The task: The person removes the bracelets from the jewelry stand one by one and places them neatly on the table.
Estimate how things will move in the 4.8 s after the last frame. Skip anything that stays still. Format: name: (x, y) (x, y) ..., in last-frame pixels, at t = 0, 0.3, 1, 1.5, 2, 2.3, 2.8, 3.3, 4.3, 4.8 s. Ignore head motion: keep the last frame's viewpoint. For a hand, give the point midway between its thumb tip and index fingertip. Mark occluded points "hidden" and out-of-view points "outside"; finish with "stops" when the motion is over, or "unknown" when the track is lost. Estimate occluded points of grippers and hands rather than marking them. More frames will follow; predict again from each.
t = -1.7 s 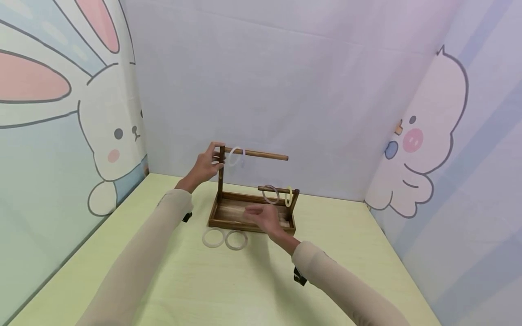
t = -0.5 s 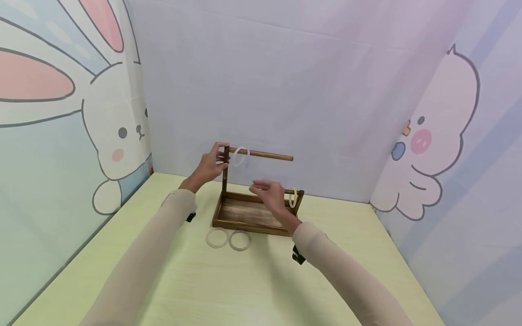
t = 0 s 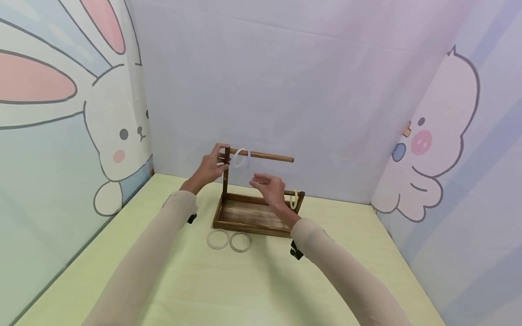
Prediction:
lavender bangle: (249, 160) (249, 160) (249, 160) (247, 160) (247, 160) (248, 161) (253, 161) (259, 163) (271, 165) (277, 166)
right hand: (251, 179) (250, 173) (248, 167) (245, 163) (244, 162) (246, 162) (250, 163) (259, 164) (274, 166) (279, 167)

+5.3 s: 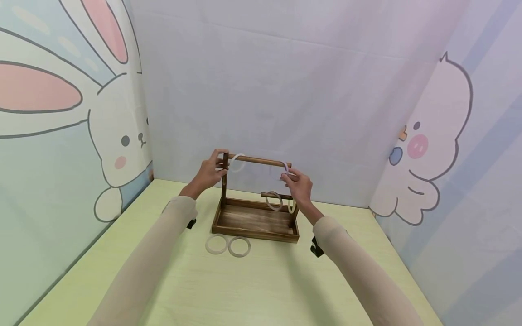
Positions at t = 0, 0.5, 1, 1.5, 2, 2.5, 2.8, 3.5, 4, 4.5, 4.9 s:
lavender bangle: (281, 171) (285, 171) (289, 173) (296, 174) (292, 179) (287, 186) (284, 190) (274, 204) (270, 218) (268, 230) (265, 236)
right hand: (284, 173) (291, 173) (295, 173) (302, 177) (297, 182) (294, 187) (292, 190) (283, 202) (278, 219) (276, 230) (273, 237)

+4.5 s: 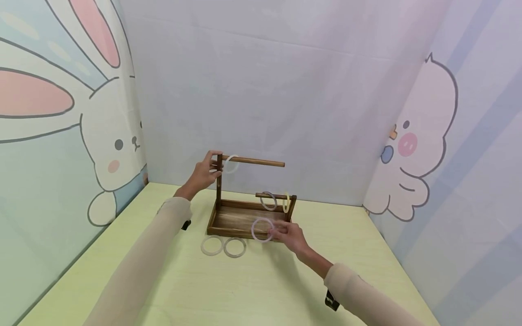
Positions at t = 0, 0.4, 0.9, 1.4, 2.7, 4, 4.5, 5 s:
lavender bangle: (263, 230) (260, 236) (258, 242) (258, 246) (257, 249) stops
right hand: (271, 230) (268, 237) (264, 242) (265, 245) (268, 250) (270, 250) (270, 247) (269, 240)

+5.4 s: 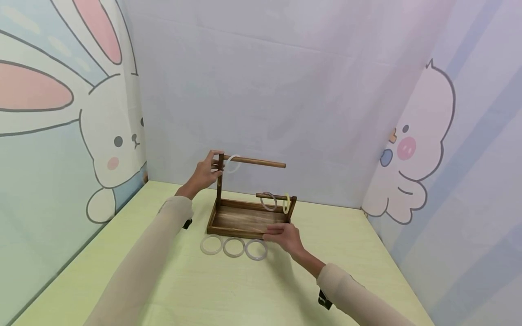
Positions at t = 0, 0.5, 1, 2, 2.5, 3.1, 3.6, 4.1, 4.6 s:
right hand: (265, 235) (258, 227) (253, 217) (240, 197) (233, 183) (225, 168) (223, 165) (221, 165) (226, 165)

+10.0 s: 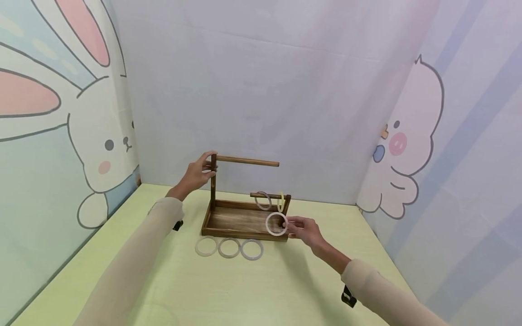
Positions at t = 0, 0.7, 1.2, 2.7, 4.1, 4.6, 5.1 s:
white bangle: (277, 224) (275, 243) (274, 248) stops
right hand: (287, 225) (285, 244) (284, 249) (285, 252) (277, 235) (271, 221) (269, 214)

